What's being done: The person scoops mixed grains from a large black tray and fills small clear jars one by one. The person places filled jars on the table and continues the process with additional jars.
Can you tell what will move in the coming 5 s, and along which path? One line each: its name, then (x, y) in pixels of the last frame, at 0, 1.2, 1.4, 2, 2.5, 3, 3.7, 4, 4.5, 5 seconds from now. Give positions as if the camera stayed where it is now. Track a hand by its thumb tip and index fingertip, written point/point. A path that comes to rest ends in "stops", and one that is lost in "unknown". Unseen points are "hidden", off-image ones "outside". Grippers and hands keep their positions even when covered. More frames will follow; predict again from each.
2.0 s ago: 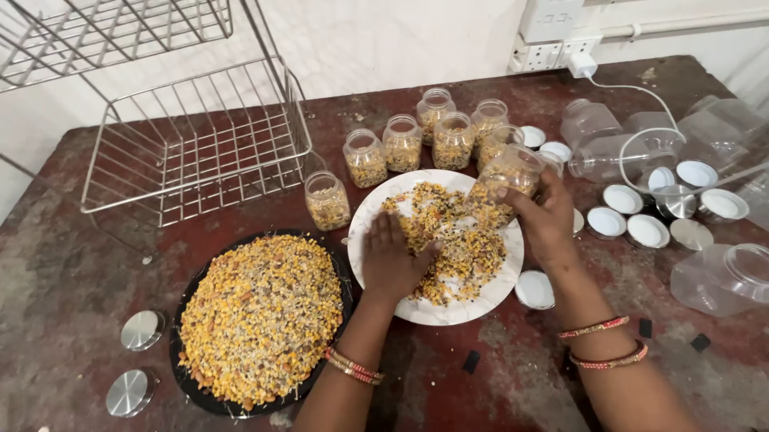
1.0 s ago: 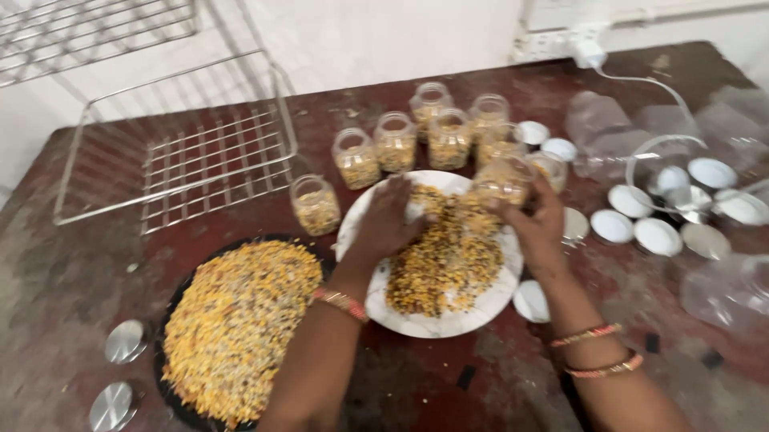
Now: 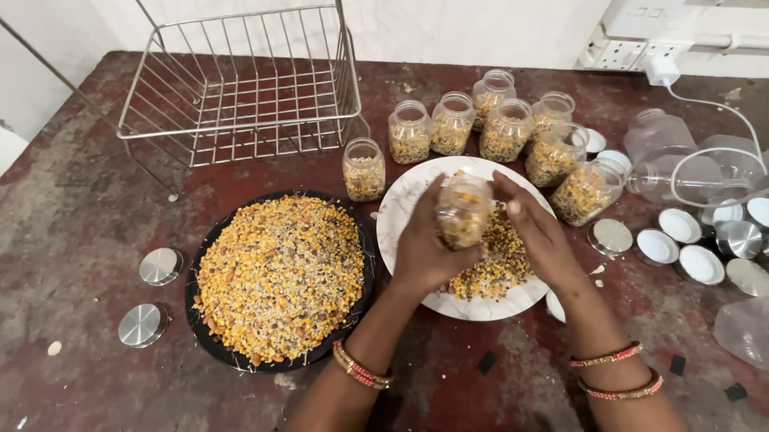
small clear jar of mixed grains: (463, 212) (445, 219) (449, 220) (432, 214) (438, 208) (415, 124) (393, 46) (410, 113) (405, 125) (405, 125)
small clear jar of mixed grains: (408, 132) (408, 132) (408, 132) (408, 132) (408, 132) (418, 128) (434, 122) (493, 160) (485, 228) (407, 234)
left hand: (482, 251)/(439, 174) (460, 245)/(423, 186) (464, 248)/(428, 188) (461, 246)/(422, 193) (456, 239)/(423, 182) (429, 150)/(397, 102) (406, 78)/(371, 20) (423, 120)/(391, 84) (473, 283)/(466, 196) (431, 256)/(389, 205)
right hand: (506, 210)/(497, 184) (516, 136)/(510, 164) (502, 132)/(492, 160) (512, 137)/(511, 167) (472, 239)/(467, 195) (447, 158)/(446, 125) (444, 152)/(451, 134) (505, 193)/(512, 173) (501, 258)/(495, 231) (471, 238)/(505, 204)

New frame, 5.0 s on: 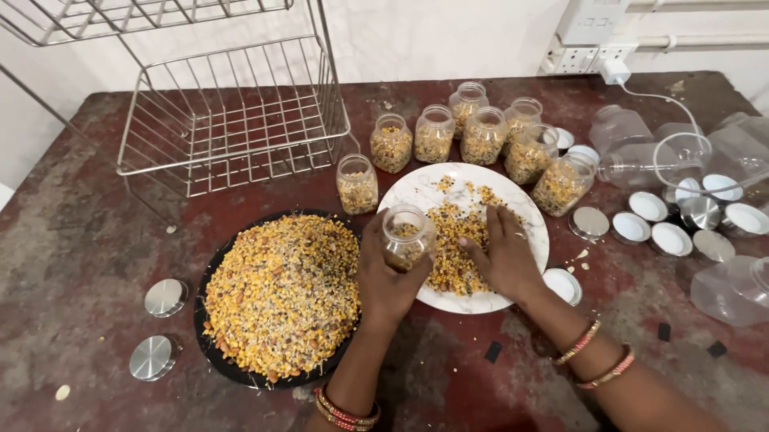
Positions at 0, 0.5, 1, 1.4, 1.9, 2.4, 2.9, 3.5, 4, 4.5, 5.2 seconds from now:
small clear jar of mixed grains: (406, 239) (406, 237) (424, 234) (449, 230) (448, 228) (428, 193) (401, 153) (386, 152) (376, 156) stops
small clear jar of mixed grains: (434, 134) (434, 134) (434, 134) (434, 134) (434, 134) (434, 134) (434, 134) (434, 134) (437, 124) (426, 128) (401, 198)
left hand: (430, 257)/(386, 214) (429, 253)/(387, 213) (444, 254)/(401, 206) (469, 254)/(424, 199) (469, 251)/(423, 194) (445, 218)/(412, 175) (404, 175)/(377, 129) (387, 167)/(368, 123) (449, 146)/(415, 101) (439, 150)/(401, 107) (422, 216)/(374, 171)
right hand: (464, 239)/(491, 205) (433, 241)/(435, 223) (465, 178)/(464, 203) (481, 140)/(475, 167) (484, 150)/(481, 180) (462, 203)/(457, 208) (461, 226)/(463, 206) (462, 227)/(463, 205) (463, 220)/(487, 184) (441, 227)/(459, 188) (421, 255)/(423, 239)

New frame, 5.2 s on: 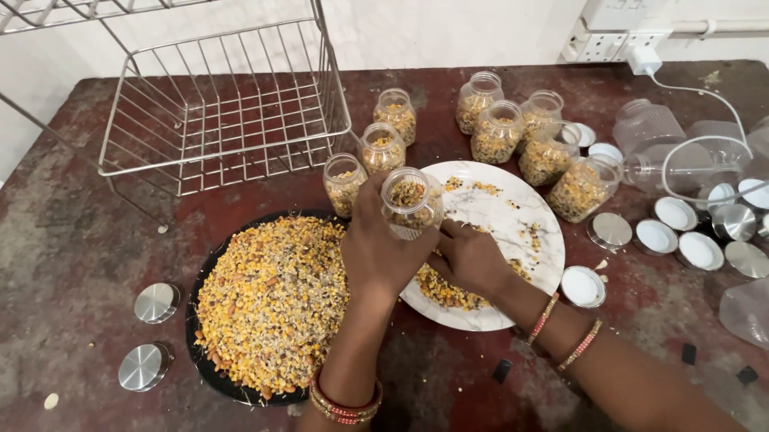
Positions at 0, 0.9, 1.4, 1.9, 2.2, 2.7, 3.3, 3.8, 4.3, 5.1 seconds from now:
small clear jar of mixed grains: (411, 204) (466, 229) (466, 229) (445, 164) (445, 111) (448, 127) stops
small clear jar: (746, 314) (746, 314) (746, 314) (746, 314) (746, 314) (746, 314) outside (711, 296) (451, 247) (436, 233)
left hand: (433, 225)/(381, 174) (476, 262)/(447, 197) (476, 261)/(449, 198) (460, 191)/(422, 130) (457, 133)/(433, 82) (458, 157)/(448, 111) (471, 256)/(408, 217) (469, 231)/(421, 197) (476, 308)/(418, 232) (458, 277)/(396, 220)
right hand: (431, 261)/(433, 243) (499, 139)/(496, 164) (503, 146)/(504, 178) (501, 178)/(487, 194) (482, 234)/(482, 231) (523, 233)/(527, 214) outside (709, 310)/(768, 283) (488, 283)/(476, 242) (454, 264)/(445, 231)

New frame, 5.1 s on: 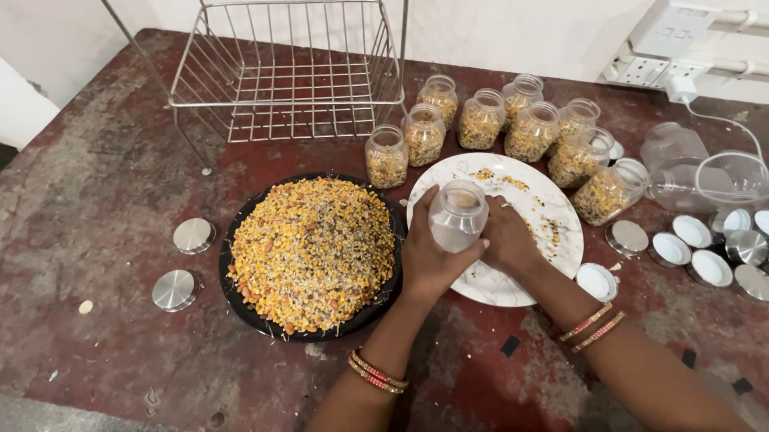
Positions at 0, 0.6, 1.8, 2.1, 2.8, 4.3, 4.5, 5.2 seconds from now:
small clear jar: (458, 216) (459, 206) (483, 221) (470, 213) (448, 213) (473, 225) (472, 224) (443, 205)
left hand: (483, 246)/(432, 190) (481, 232)/(438, 181) (494, 249)/(466, 190) (490, 240)/(449, 188) (481, 231)/(443, 185) (492, 248)/(465, 193) (491, 248)/(464, 193) (469, 224)/(427, 183)
right hand: (472, 244)/(468, 213) (505, 176)/(500, 196) (539, 142)/(528, 169) (538, 177)/(525, 184) (475, 225)/(480, 204) (528, 147)/(521, 174) (527, 146)/(520, 180) (491, 229)/(529, 197)

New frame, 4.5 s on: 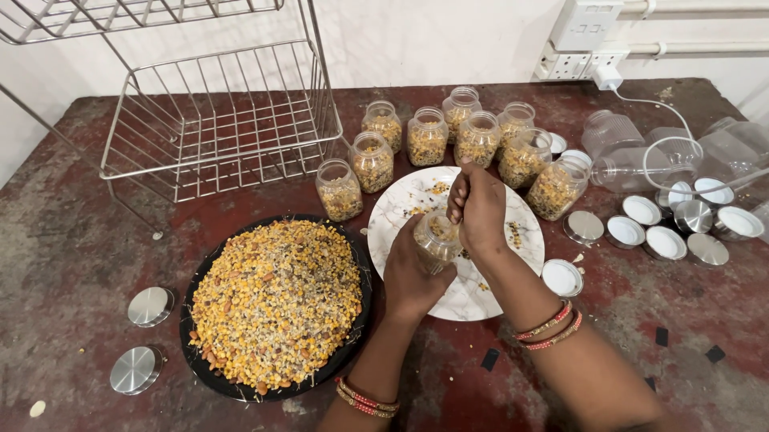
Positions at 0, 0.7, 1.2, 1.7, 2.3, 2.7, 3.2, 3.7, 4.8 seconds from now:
small clear jar: (437, 240) (402, 228) (396, 225) (396, 227) (409, 233) (433, 238) (435, 241) (428, 239) (394, 227)
left hand: (453, 265)/(417, 215) (427, 245)/(380, 212) (422, 243)/(372, 209) (420, 241)/(372, 212) (433, 254)/(385, 214) (450, 264)/(410, 216) (451, 267)/(411, 218) (449, 263)/(404, 216) (420, 240)/(369, 212)
right hand: (467, 162)/(467, 195) (454, 243)/(485, 205) (441, 214)/(456, 176) (425, 264)/(412, 235) (447, 203)/(455, 224) (474, 157)/(482, 180) (474, 155)/(470, 186) (490, 165)/(471, 190) (419, 270)/(417, 253)

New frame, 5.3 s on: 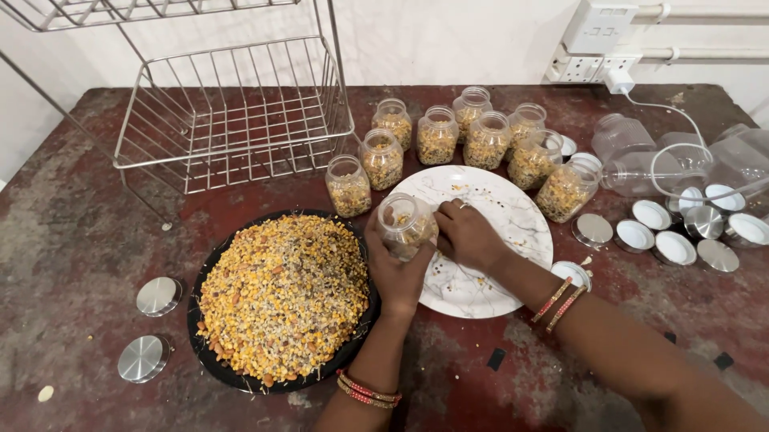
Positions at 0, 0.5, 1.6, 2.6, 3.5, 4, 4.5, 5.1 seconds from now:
small clear jar: (405, 226) (424, 231) (440, 237) (436, 244) stops
left hand: (431, 241)/(382, 208) (443, 254)/(399, 211) (459, 263)/(417, 213) (189, 310)/(184, 295) (203, 297)/(188, 296) (208, 307)/(193, 302) (210, 307)/(189, 303) (405, 303)/(381, 270)
right hand: (435, 239)/(434, 220) (455, 192)/(462, 213) (479, 152)/(478, 193) (340, 282)/(333, 269) (247, 303)/(252, 260) (249, 287)/(257, 261) (242, 277)/(265, 273) (452, 134)/(446, 164)

